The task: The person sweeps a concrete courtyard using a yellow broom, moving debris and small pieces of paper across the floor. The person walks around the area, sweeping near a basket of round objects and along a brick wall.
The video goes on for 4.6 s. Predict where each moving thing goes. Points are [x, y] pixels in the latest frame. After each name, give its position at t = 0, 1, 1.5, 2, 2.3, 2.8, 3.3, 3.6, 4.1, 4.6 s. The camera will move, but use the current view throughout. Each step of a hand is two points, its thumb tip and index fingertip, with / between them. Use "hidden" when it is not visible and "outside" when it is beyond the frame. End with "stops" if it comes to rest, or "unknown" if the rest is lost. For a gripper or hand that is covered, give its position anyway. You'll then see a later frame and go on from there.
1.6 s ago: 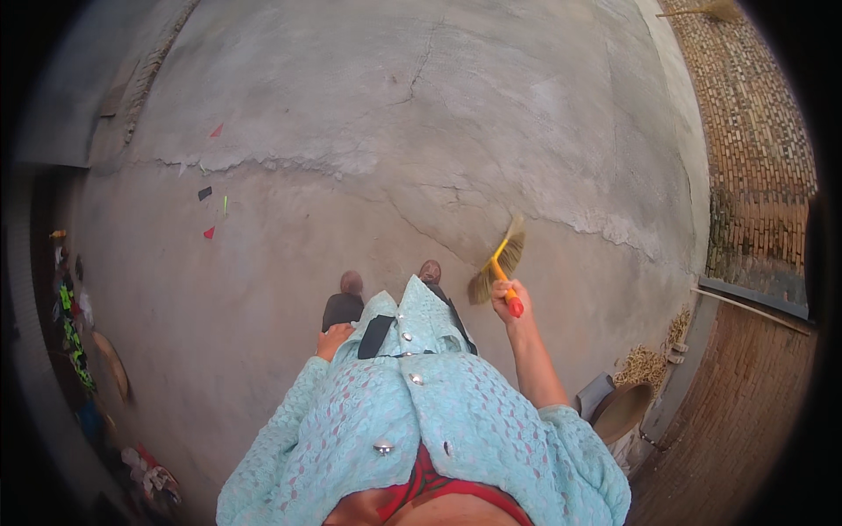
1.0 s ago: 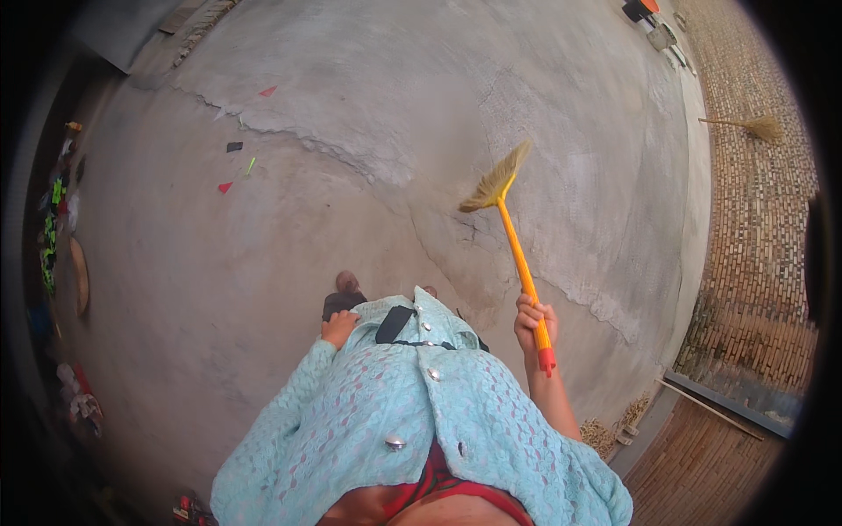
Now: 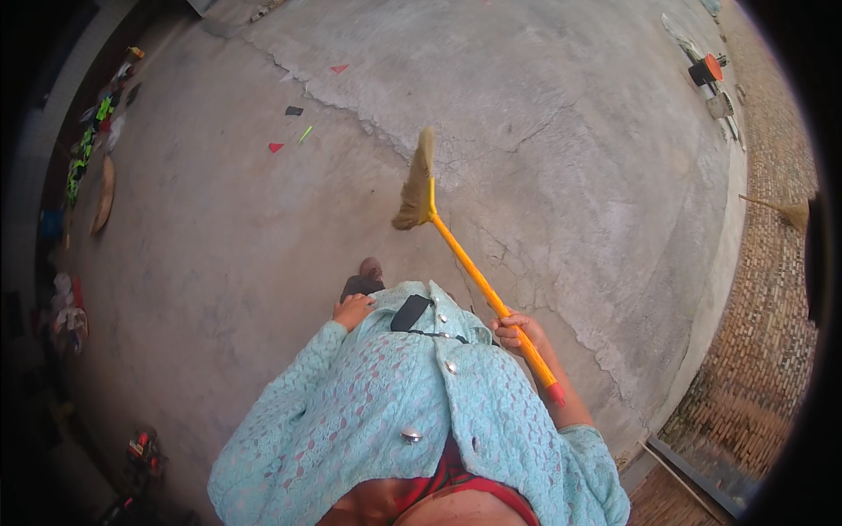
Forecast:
yellow broom: [454, 247] [391, 173] [326, 223] [420, 149] [344, 129] [335, 178] [432, 119] [383, 83] [232, 140] [257, 136]
left hand: [373, 312]/[373, 304] [364, 318]/[364, 307] [340, 311]/[342, 304] [348, 296]/[347, 288] [350, 303]/[349, 296] [352, 313]/[348, 306] [347, 297]/[345, 292] [335, 297]/[333, 289] [307, 247]/[305, 241] [278, 245]/[278, 240]
right hand: [506, 322]/[495, 306] [455, 251]/[441, 231] [372, 231]/[366, 236] [450, 172]/[445, 175] [394, 175]/[386, 178] [371, 177]/[362, 183] [464, 139]/[454, 141] [423, 121]/[416, 115] [279, 138]/[270, 140] [287, 128]/[282, 134]

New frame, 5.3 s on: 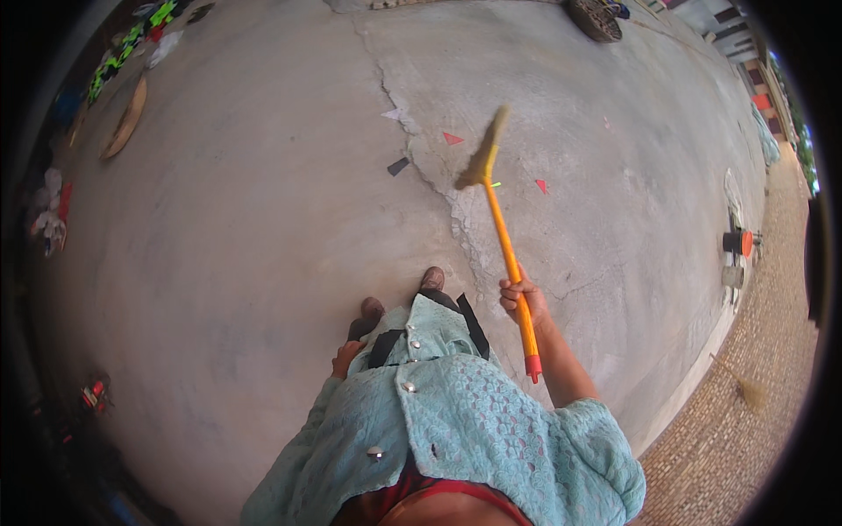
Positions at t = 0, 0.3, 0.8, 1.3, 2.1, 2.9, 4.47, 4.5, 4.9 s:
yellow broom: [500, 224] [406, 218] [469, 214] [550, 197] [458, 164] [310, 115] [439, 124] [452, 124] [494, 78]
left hand: [365, 351]/[367, 342] [367, 353]/[364, 345] [371, 359]/[371, 349] [380, 345]/[378, 336] [368, 293]/[368, 285] [326, 271]/[325, 265] [323, 264]/[325, 256] [323, 263]/[325, 254] [323, 246]/[324, 236]
right hand: [515, 286]/[514, 259] [450, 269]/[439, 249] [504, 247]/[496, 244] [557, 254]/[555, 234] [493, 175]/[485, 174] [344, 127]/[336, 127] [469, 152]/[461, 150] [480, 151]/[472, 149] [501, 113]/[503, 103]

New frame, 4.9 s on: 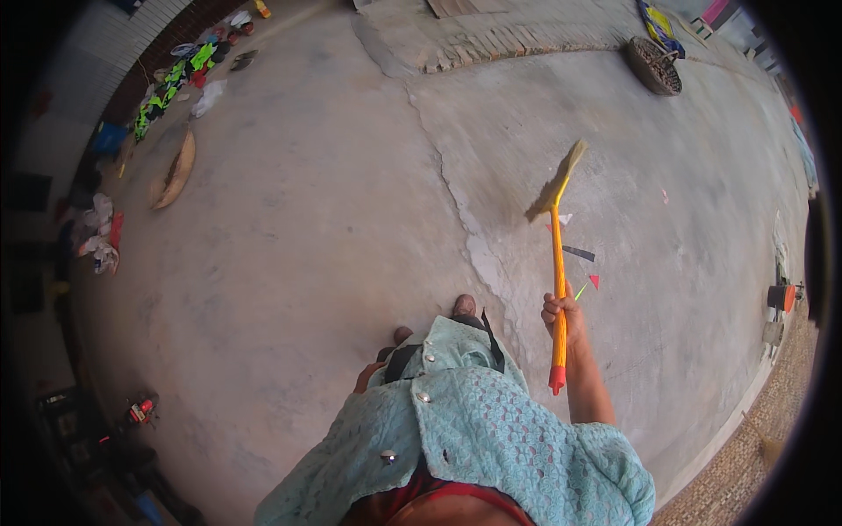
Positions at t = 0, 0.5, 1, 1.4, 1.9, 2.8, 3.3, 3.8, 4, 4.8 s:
yellow broom: [558, 247] [431, 197] [474, 163] [413, 109] [409, 83] [443, 107] [523, 138] [513, 92] [500, 107] [537, 41]
left hand: [383, 374]/[385, 364] [376, 354]/[375, 346] [370, 293]/[369, 281] [361, 270]/[361, 263] [366, 272]/[366, 270] [355, 243]/[358, 242] [352, 244]/[355, 242] [359, 218]/[361, 218] [360, 207]/[360, 208] [382, 152]/[382, 154]
right hand: [557, 301]/[563, 276] [468, 235]/[460, 222] [498, 189]/[492, 187] [451, 153]/[447, 139] [438, 94]/[431, 95] [484, 148]/[478, 139] [531, 167]/[533, 160] [536, 136]/[536, 127] [527, 139]/[523, 135] [551, 66]/[549, 63]

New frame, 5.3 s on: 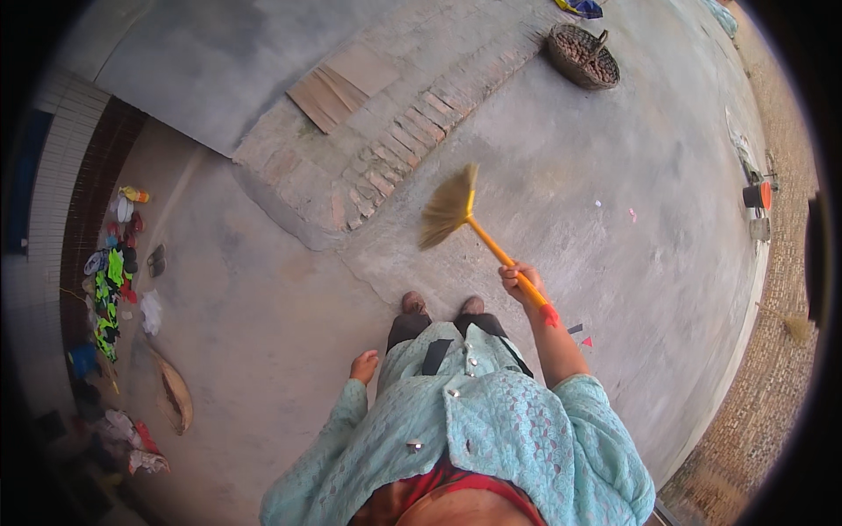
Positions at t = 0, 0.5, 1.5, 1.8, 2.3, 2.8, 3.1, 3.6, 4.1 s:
yellow broom: [485, 239] [535, 173] [570, 91] [549, 92] [598, 87] [592, 85] [604, 83] [583, 63] [599, 67]
left hand: [376, 358]/[376, 352] [381, 296]/[379, 294] [440, 156]/[440, 155] [430, 153]/[428, 154] [445, 164]/[442, 167] [444, 173]/[441, 176] [443, 177]/[440, 180] [443, 177]/[438, 179] [565, 57]/[562, 68]
right hand: [513, 268]/[509, 262] [566, 222]/[559, 208] [600, 126]/[591, 119] [581, 111]/[571, 109] [615, 110]/[609, 110] [611, 102]/[604, 100] [615, 111]/[613, 109] [603, 87]/[599, 84] [588, 65]/[587, 70]

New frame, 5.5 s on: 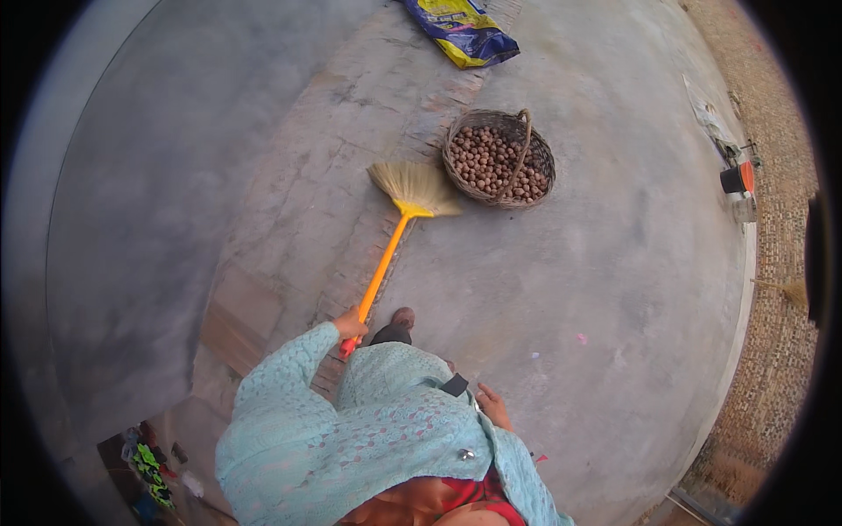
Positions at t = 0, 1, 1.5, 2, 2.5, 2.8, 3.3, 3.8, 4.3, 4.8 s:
yellow broom: [393, 243] [354, 285] [479, 337] [308, 298] [465, 329] [469, 292] [476, 288] [531, 330] [478, 344] [564, 312]
left hand: [367, 330]/[362, 315] [358, 351]/[356, 342] [403, 416]/[417, 392] [322, 364]/[318, 358] [407, 388]/[416, 376] [429, 364]/[430, 350] [458, 343]/[457, 341] [506, 368]/[511, 390] [396, 360]/[394, 351] [377, 360]/[376, 350]
right hand: [480, 393]/[480, 384] [512, 392]/[511, 384] [515, 393]/[515, 384] [508, 402]/[507, 395] [513, 397]/[512, 388] [508, 411]/[508, 402] [506, 407]/[504, 398] [512, 340]/[512, 336] [496, 377]/[494, 367] [562, 334]/[562, 326]

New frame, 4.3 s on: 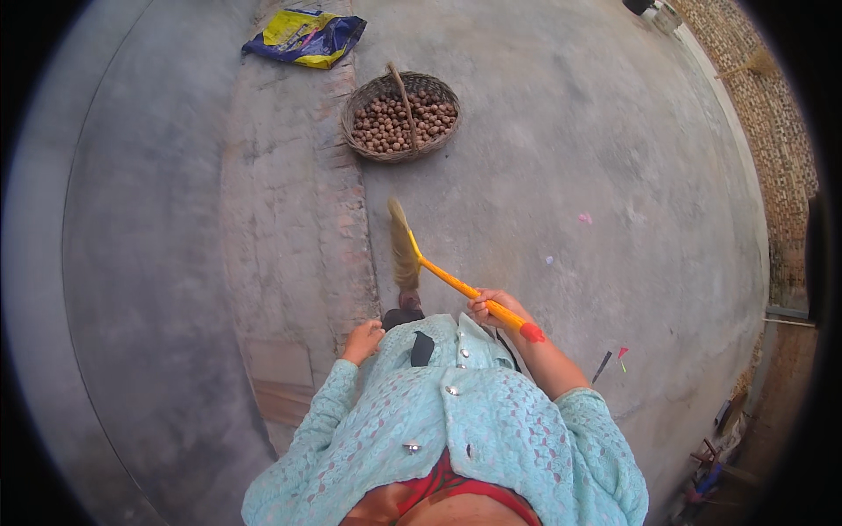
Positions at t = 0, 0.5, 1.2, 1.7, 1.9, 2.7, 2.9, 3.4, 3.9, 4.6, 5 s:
yellow broom: [445, 276] [511, 200] [447, 284] [515, 187] [561, 206] [532, 316] [518, 237] [611, 270] [578, 411] [589, 270] [627, 264]
left hand: [383, 332]/[382, 326] [371, 341]/[368, 334] [363, 348]/[363, 343] [360, 364]/[360, 359] [362, 346]/[362, 342] [339, 338]/[340, 334] [331, 353]/[332, 349] [351, 340]/[352, 336] [379, 310]/[380, 307] [366, 331]/[366, 324] [405, 298]/[405, 295]
right hand: [481, 296]/[476, 289] [523, 220]/[521, 214] [489, 302]/[478, 298] [525, 205]/[522, 202] [565, 250]/[566, 243] [531, 320]/[528, 317] [517, 243]/[514, 241] [589, 337]/[590, 323] [569, 419]/[567, 420] [580, 292]/[577, 292] [605, 321]/[609, 306]

